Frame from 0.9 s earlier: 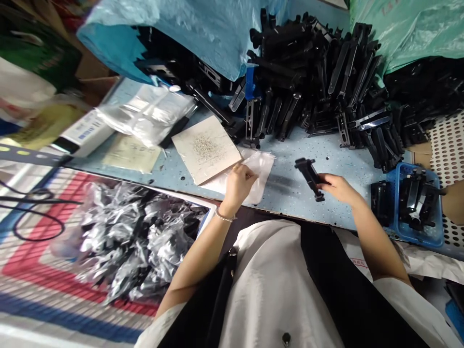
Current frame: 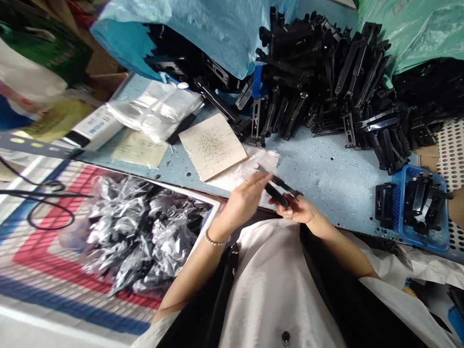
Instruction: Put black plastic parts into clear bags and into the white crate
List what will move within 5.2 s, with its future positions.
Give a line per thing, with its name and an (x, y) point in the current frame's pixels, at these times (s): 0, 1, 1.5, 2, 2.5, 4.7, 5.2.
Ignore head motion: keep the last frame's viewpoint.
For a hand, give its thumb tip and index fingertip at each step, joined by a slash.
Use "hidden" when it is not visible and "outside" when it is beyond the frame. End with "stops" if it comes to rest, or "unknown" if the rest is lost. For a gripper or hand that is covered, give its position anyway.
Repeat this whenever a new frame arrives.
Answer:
black plastic part: hidden (256, 120) (259, 120) (307, 176) (317, 168) (329, 193) (327, 190)
black plastic part: hidden hidden hidden hidden hidden (365, 129) (352, 135)
right hand: (277, 195)/(275, 203) (281, 199)/(277, 197) (288, 195)/(284, 194) (313, 161)/(312, 157) (308, 197)/(310, 193) (318, 177)/(315, 184) (342, 143)/(346, 146)

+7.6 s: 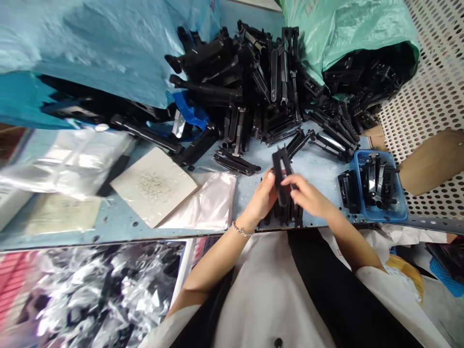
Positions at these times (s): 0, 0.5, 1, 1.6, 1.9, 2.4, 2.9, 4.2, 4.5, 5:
black plastic part: (296, 213) (296, 213) (296, 213) (296, 213) (301, 198) (306, 192) stops
black plastic part: (283, 176) (265, 197) (258, 187) (240, 201) (260, 200) (264, 199) stops
black plastic part: (299, 143) (299, 143) (299, 143) (299, 143) (299, 143) (266, 149) (262, 192) (253, 193) (241, 199) (207, 219)
right hand: (293, 189)/(282, 180) (282, 176)/(285, 180) (269, 210)/(276, 206) (278, 193)/(280, 194) (295, 175)/(296, 178) (274, 162)/(274, 156) (271, 180)/(280, 183) (264, 215)/(262, 203) (258, 208)/(254, 207) (240, 210)/(232, 222)

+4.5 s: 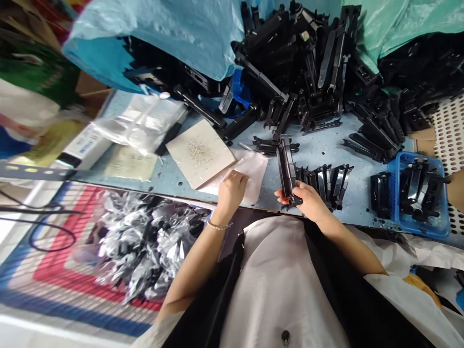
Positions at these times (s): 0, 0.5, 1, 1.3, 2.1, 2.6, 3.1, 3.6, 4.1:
black plastic part: (294, 184) (294, 184) (294, 184) (294, 184) (292, 187) (267, 179) (263, 187) (236, 189) hidden
black plastic part: (287, 173) (255, 187) (250, 183) (232, 183) hidden hidden hidden hidden hidden
clear plastic bag: (246, 176) (243, 174) (239, 173) (230, 181) hidden hidden hidden hidden hidden
clear plastic bag: hidden hidden hidden hidden (245, 174) (243, 180) (243, 176) (236, 187) hidden
left hand: (246, 178)/(245, 183) (235, 177)/(238, 177) (245, 197)/(258, 178) (248, 222)/(259, 206) (250, 177)/(249, 180) (240, 175)/(242, 173) (233, 174)/(243, 162) (255, 233)/(262, 216) (159, 208)/(160, 207)
right hand: (292, 189)/(285, 188) (272, 189)/(262, 199) (265, 183)/(258, 193) (253, 219)/(247, 204) (295, 195)/(303, 196) (270, 191)/(270, 195) (263, 193)/(259, 197) (254, 214)/(256, 215) (310, 194)/(318, 195)

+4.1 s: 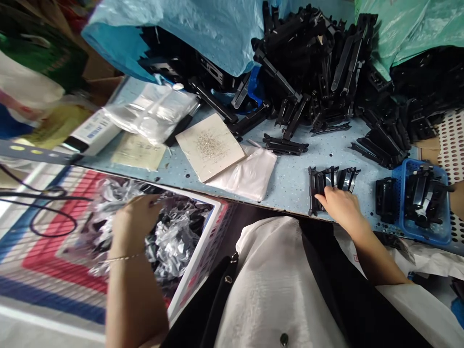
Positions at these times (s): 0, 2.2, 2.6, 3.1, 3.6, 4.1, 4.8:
black plastic part: (332, 180) (332, 180) (325, 192) (273, 179) (265, 175) (185, 202) hidden
black plastic part: (348, 180) (348, 180) (348, 180) (348, 180) (348, 180) (348, 180) (347, 190)
clear plastic bag: hidden (250, 172) (257, 171) (256, 174) (258, 170) (190, 198) hidden
left hand: (166, 199)/(166, 198) (178, 202)/(171, 207) (262, 176)/(262, 179) (249, 171)/(253, 167) (268, 200)/(282, 184) (216, 224)/(222, 215) (234, 186)/(235, 187)
right hand: (317, 194)/(324, 196) (310, 191)/(303, 188) (330, 178)/(315, 177) (281, 195)/(282, 200) (273, 190)/(275, 193) (276, 205)/(270, 197) (357, 180)/(340, 174)

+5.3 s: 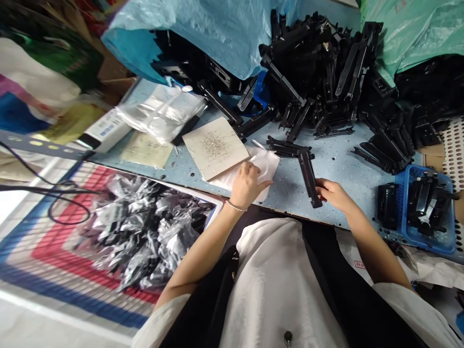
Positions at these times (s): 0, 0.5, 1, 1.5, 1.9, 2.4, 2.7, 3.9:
black plastic part: (310, 177) (285, 179) (272, 180) (278, 176) (202, 204) hidden hidden hidden
clear plastic bag: (257, 172) (257, 177) (259, 171) (274, 170) (204, 201) hidden hidden hidden
black plastic part: (286, 148) (286, 148) (286, 148) (286, 148) (286, 148) (296, 155) (286, 170) hidden
left hand: (261, 175)/(259, 176) (255, 173)/(254, 176) (264, 195)/(280, 182) (270, 207)/(281, 196) (214, 231)/(219, 218) (177, 203)/(177, 205) (291, 170)/(291, 165) unknown
right hand: (313, 188)/(308, 187) (288, 196)/(284, 200) (275, 189)/(276, 196) (281, 191)/(282, 196) (277, 197)/(271, 189) (296, 162)/(296, 163) (287, 192)/(288, 179) (344, 165)/(341, 167)

